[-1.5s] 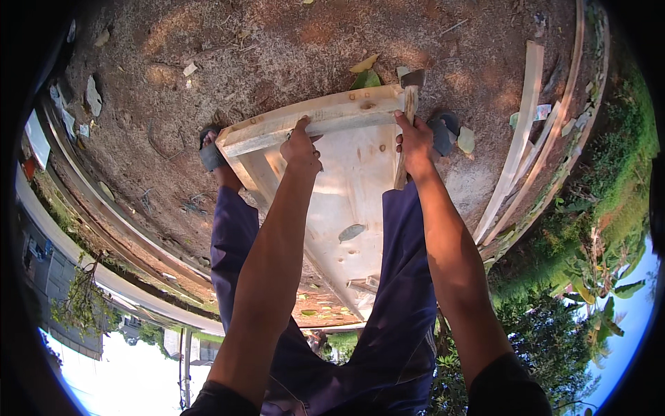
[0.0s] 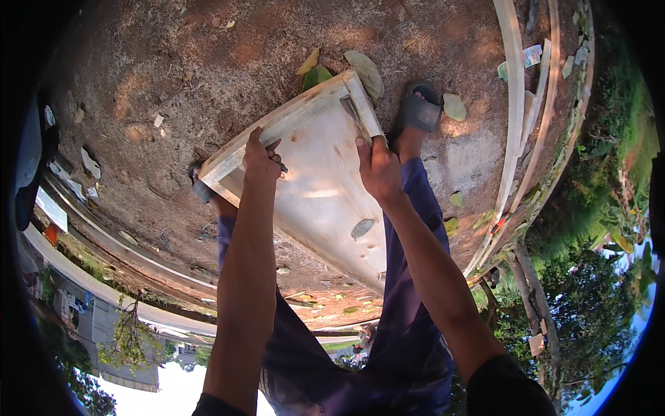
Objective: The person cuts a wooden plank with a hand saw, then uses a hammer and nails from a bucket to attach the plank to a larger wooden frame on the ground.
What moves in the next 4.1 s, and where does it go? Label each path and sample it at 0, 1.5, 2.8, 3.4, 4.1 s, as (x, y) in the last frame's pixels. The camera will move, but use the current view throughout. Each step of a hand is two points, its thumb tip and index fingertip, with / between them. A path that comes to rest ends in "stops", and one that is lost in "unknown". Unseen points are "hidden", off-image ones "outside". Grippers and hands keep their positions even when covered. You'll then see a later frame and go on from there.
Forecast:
wooden-handled hammer: (359, 127) (322, 152) stops
left hand: (258, 128)/(263, 134) (226, 185)/(204, 165) (233, 175)/(217, 160) (230, 170)/(223, 170) (231, 161)/(236, 169)
right hand: (357, 143)/(370, 145) (364, 101)/(345, 65) (364, 93)/(349, 73) (255, 161)/(232, 136) (250, 157)/(229, 141)

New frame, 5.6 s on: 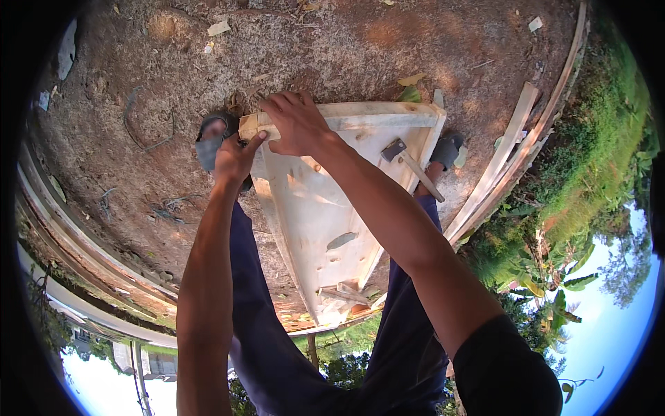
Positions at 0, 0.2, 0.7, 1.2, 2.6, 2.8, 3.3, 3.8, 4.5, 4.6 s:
wooden-handled hammer: (409, 164) (409, 164) (413, 158) (452, 148) (563, 217) (559, 216) (528, 175) (493, 165) (498, 152) (500, 152)
short pale wooden plank: (348, 120) (342, 117) (327, 113) (314, 109) (319, 98) stops
bunch of metal nails: hidden hidden hidden hidden (530, 194) (525, 180) (493, 128) (430, 93) stops
single long metal nail: hidden hidden hidden hidden (565, 227) (560, 221) (533, 171) (482, 119) hidden hidden
left hand: (262, 132)/(251, 131) (260, 129)/(246, 130) (246, 130)/(224, 124) (244, 128)/(213, 117) (535, 189)/(531, 185) (528, 182)/(521, 177) (490, 142)/(485, 138) (432, 100)/(427, 93) stops
right hand: (276, 137)/(275, 104) (366, 149)/(385, 125) (414, 178)/(420, 171) (444, 164)/(440, 157) (523, 207)/(519, 204) (522, 202)/(518, 199) (482, 161)/(480, 158) (450, 170)/(443, 174) (450, 165)/(449, 154) (452, 164)/(450, 154)

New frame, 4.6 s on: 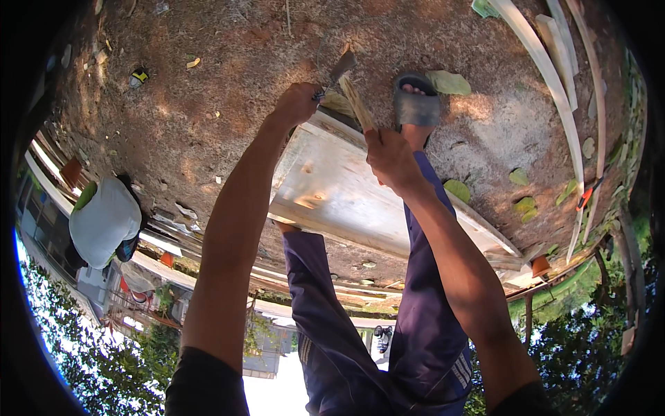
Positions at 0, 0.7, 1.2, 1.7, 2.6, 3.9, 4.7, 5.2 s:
wooden-handled hammer: (355, 102) (389, 69) (380, 70) (355, 103) (415, 71) (417, 80) (453, 18) (437, 42)
bunch of metal nails: (318, 96) (322, 95) (320, 95) (319, 97) (294, 158) hidden hidden hidden
left hand: (320, 98)/(320, 97) (323, 98)/(321, 98) (322, 98)/(322, 97) (323, 98)/(320, 98) (301, 156)/(289, 151) (316, 149)/(299, 131) (306, 153)/(295, 153) (302, 152)/(293, 152)
right hand: (367, 148)/(366, 133) (381, 109)/(383, 123) (374, 112)/(382, 107) (381, 107)/(387, 106) (405, 94)/(405, 89) (423, 100)/(419, 118) (453, 46)/(441, 61) (441, 68)/(436, 88)

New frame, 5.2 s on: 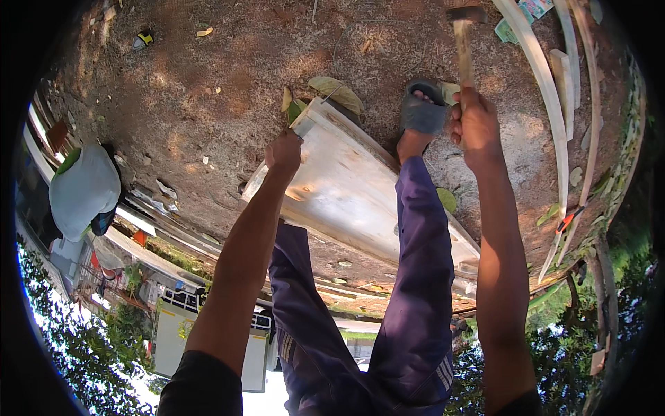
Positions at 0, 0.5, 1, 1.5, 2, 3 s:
wooden-handled hammer: (464, 57) (412, 56) (386, 142) (391, 142) (357, 121) (366, 106)
right hand: (464, 82)/(454, 100) (413, 84)/(406, 103) (385, 148)/(370, 153) (378, 147)/(358, 150) (352, 125)/(342, 136) (366, 125)/(370, 133)

